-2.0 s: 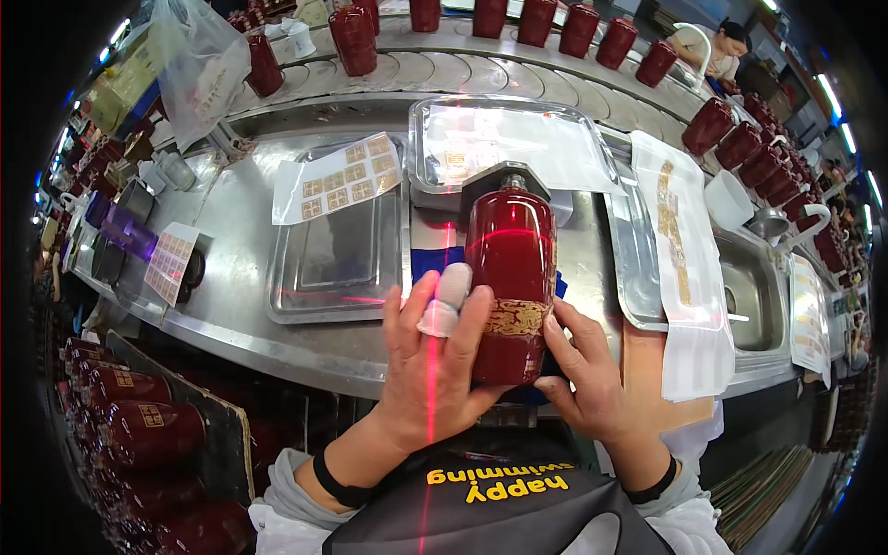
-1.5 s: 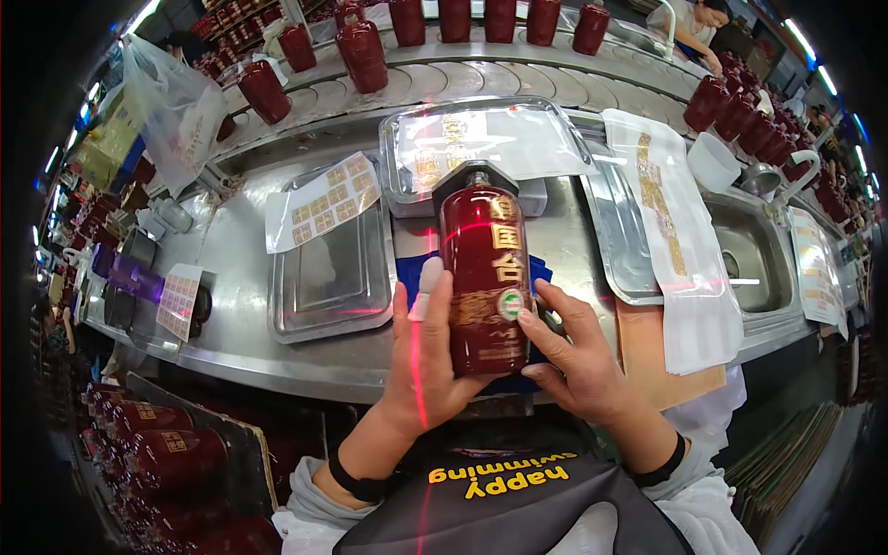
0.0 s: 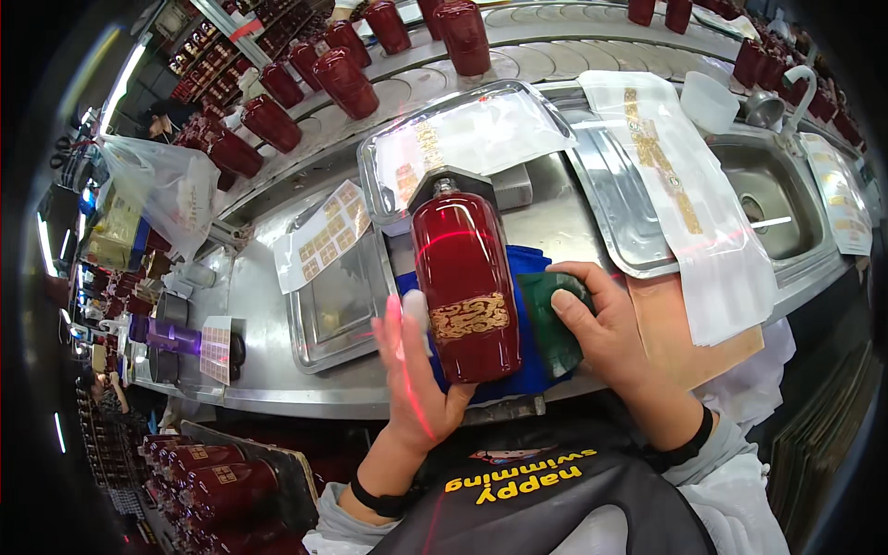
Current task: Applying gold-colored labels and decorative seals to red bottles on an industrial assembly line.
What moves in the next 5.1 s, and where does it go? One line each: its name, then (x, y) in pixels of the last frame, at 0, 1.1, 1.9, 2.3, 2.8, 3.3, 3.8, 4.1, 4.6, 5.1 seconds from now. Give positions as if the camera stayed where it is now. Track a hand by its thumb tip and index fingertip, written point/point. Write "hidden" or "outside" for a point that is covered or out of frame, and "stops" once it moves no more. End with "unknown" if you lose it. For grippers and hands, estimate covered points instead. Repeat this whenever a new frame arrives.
red bottle with gold decals: (465, 284) (466, 283) (477, 277) (475, 279) (482, 276) (481, 281) (481, 278) (481, 277) (490, 272) (487, 272)
green plastic squeegee: (552, 322) (499, 330) (520, 272) (506, 354) (505, 280) (520, 299) (509, 408) (524, 339) (528, 382) (522, 368)
left hand: (484, 375)/(410, 307) (485, 370)/(432, 309) (477, 369)/(488, 344) (478, 368)/(439, 325) (486, 373)/(431, 317) (488, 378)/(417, 311) (487, 373)/(407, 303) (493, 373)/(409, 301) (500, 369)/(422, 290) (504, 371)/(419, 288)
right hand: (553, 297)/(549, 275) (524, 349)/(512, 336) (530, 289)/(528, 258) (517, 368)/(502, 349) (524, 291)/(509, 270) (520, 314)/(511, 289) (535, 402)/(507, 383) (528, 369)/(505, 355) (533, 387)/(509, 364) (533, 376)/(506, 359)

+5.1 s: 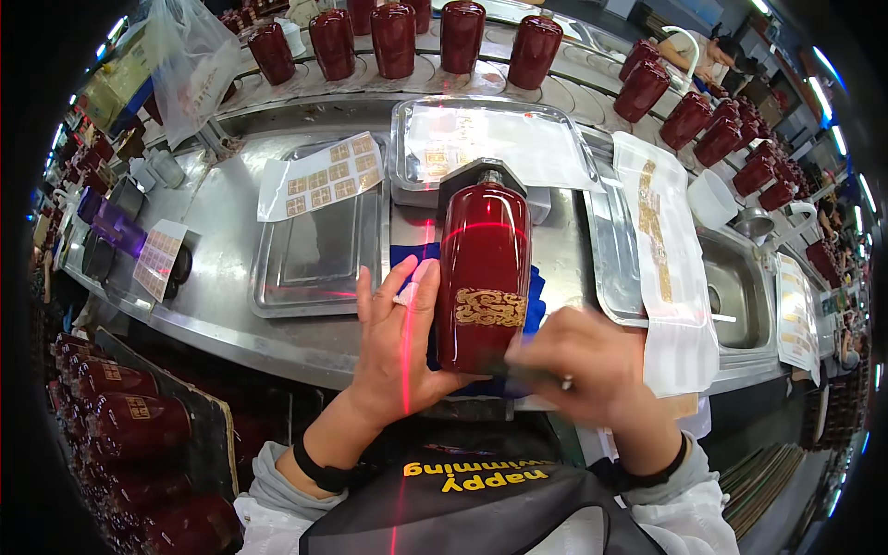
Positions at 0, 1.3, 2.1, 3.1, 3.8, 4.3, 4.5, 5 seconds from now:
red bottle with gold decals: (484, 273) (481, 278) (460, 274) (492, 291) (478, 285) (460, 274) (455, 274) (452, 271)
green plastic squeegee: (520, 372) (514, 381) (566, 354) hidden hidden hidden hidden hidden
left hand: (481, 372)/(433, 266) (480, 378)/(432, 264) (462, 366)/(432, 287) (446, 386)/(437, 300) (370, 193)/(372, 183) (412, 339)/(401, 258) (400, 333)/(395, 255) (388, 341)/(392, 274)
right hand: (523, 382)/(514, 359) (534, 392)/(525, 366) (573, 345)/(576, 317) (537, 160)/(502, 151) (577, 181)/(553, 169) (715, 326)/(708, 310) (735, 383)/(732, 371) (706, 360)/(716, 338)

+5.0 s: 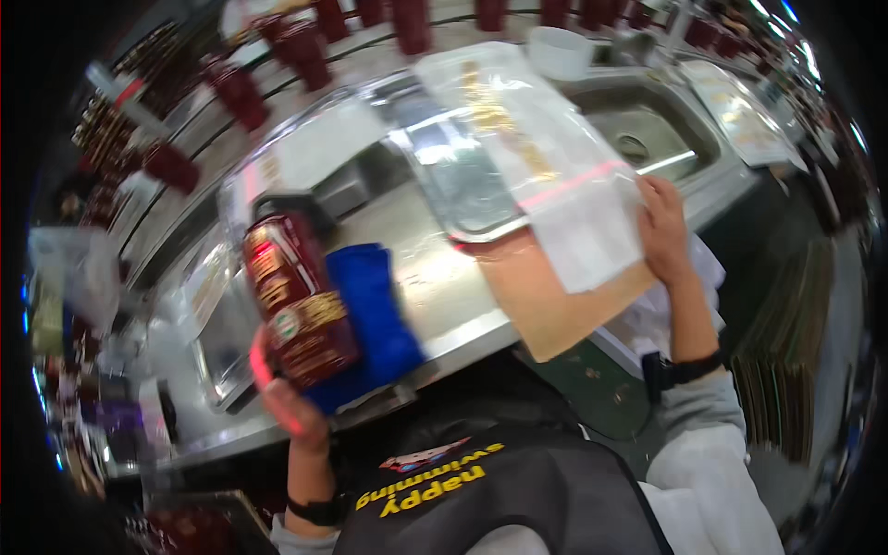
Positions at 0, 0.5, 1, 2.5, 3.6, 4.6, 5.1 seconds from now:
red bottle with gold decals: (297, 296) (322, 280) (318, 293) (340, 288) stops
green plastic squeegee: hidden (661, 200) hidden (652, 217) stops
stack of gold-striped decal sheets: hidden hidden hidden hidden (550, 259) (559, 264) (488, 288)
left hand: (265, 384)/(262, 327) (294, 365)/(282, 317) (283, 373)/(280, 320) (464, 303)/(466, 293) (523, 308)/(526, 277) (542, 311)/(527, 278) (467, 300)/(470, 303)
right hand: (647, 209)/(642, 180) (663, 191)/(663, 175) (665, 205)/(664, 185) (508, 208)/(504, 199) (569, 265)/(558, 271) (590, 290)/(572, 264) (549, 218)/(545, 214)

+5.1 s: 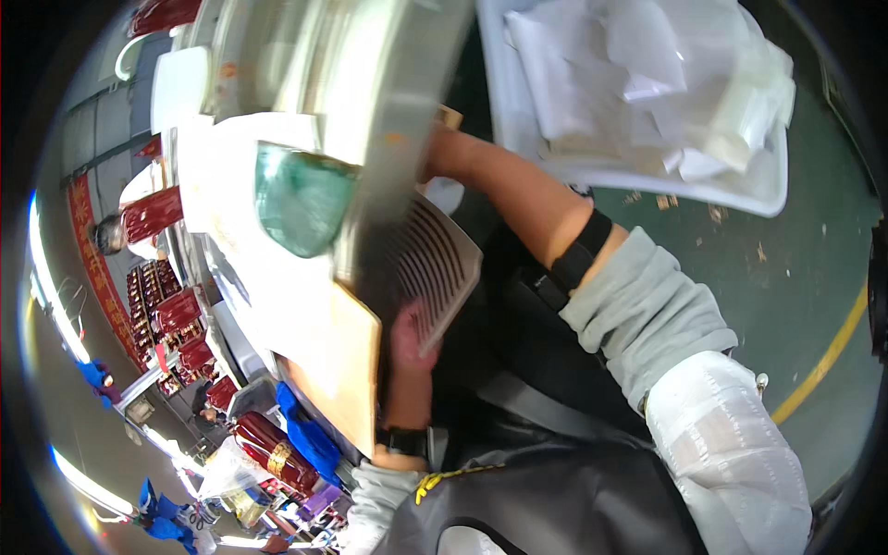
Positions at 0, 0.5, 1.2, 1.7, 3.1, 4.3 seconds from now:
stack of gold-striped decal sheets: (430, 264) hidden hidden hidden (403, 293) (513, 349)
left hand: (413, 304)/(423, 296) (334, 219)/(339, 207) (313, 241)/(317, 225) (398, 304)/(408, 285) (399, 318)/(418, 302) (479, 416)/(478, 343)
right hand: (387, 167)/(395, 149) (213, 138)/(217, 124) (227, 185)/(231, 178) (391, 234)/(392, 223) (419, 265)/(434, 233) (571, 303)/(563, 299)

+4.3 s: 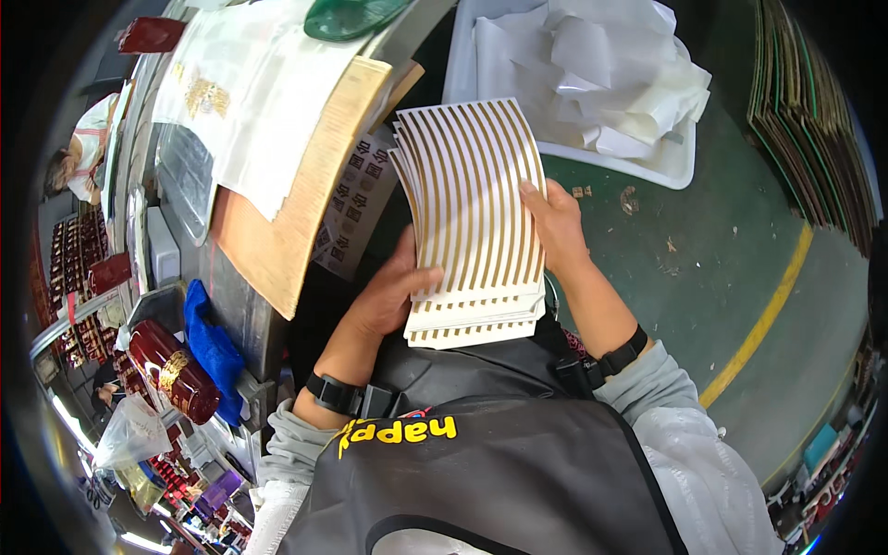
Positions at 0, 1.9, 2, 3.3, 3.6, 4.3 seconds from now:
green plastic squeegee: (352, 15) (352, 15) (352, 15) (352, 15) (352, 15) (384, 8)
stack of gold-striped decal sheets: (472, 219) outside outside hidden hidden hidden
decal sheets with Chinese characters: (354, 201) hidden hidden (362, 149) hidden hidden
left hand: (443, 272)/(438, 216) (319, 145)/(320, 138) (318, 153)/(319, 145) (300, 249)/(301, 232) (309, 246)/(314, 233) (370, 373)/(380, 324)
right hand: (523, 186)/(514, 187) outside outside (365, 157)/(369, 143) (382, 155)/(382, 144) (383, 29)/outside

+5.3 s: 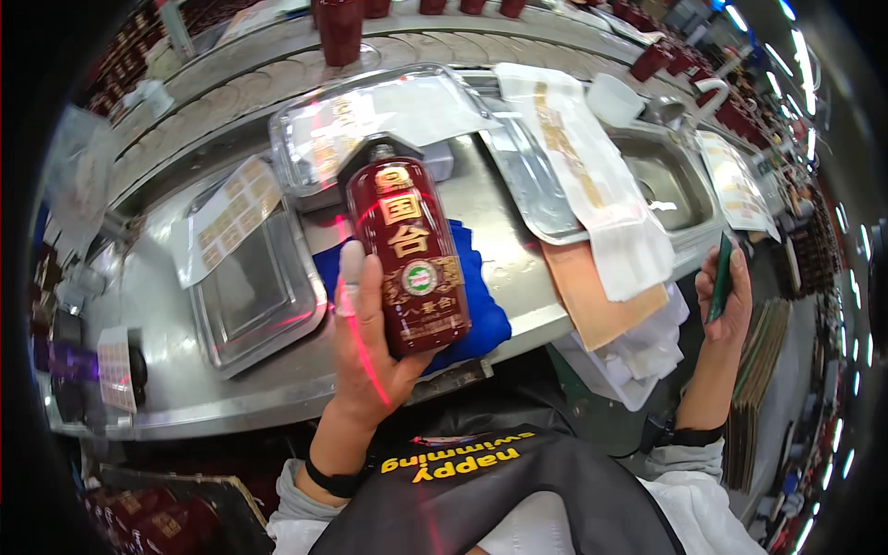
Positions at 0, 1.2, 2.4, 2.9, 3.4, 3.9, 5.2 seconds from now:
red bottle with gold decals: (405, 254) (410, 249) (350, 240) (468, 270) stops
green plastic squeegee: (720, 279) hidden (670, 428) (686, 426) (648, 424) hidden hidden
left hand: (436, 334)/(370, 256) (421, 289)/(392, 215) (327, 291)/(312, 225) (441, 343)/(426, 302) (566, 389)/(571, 362) (582, 436)/(608, 433) (569, 450)/(592, 452)
right hand: (734, 255)/(723, 240) (558, 469)/(558, 464) (686, 434)/(674, 443) (703, 427)/(683, 440) (631, 428)/(619, 437) (591, 450)/(578, 447) (584, 490)/(579, 488)

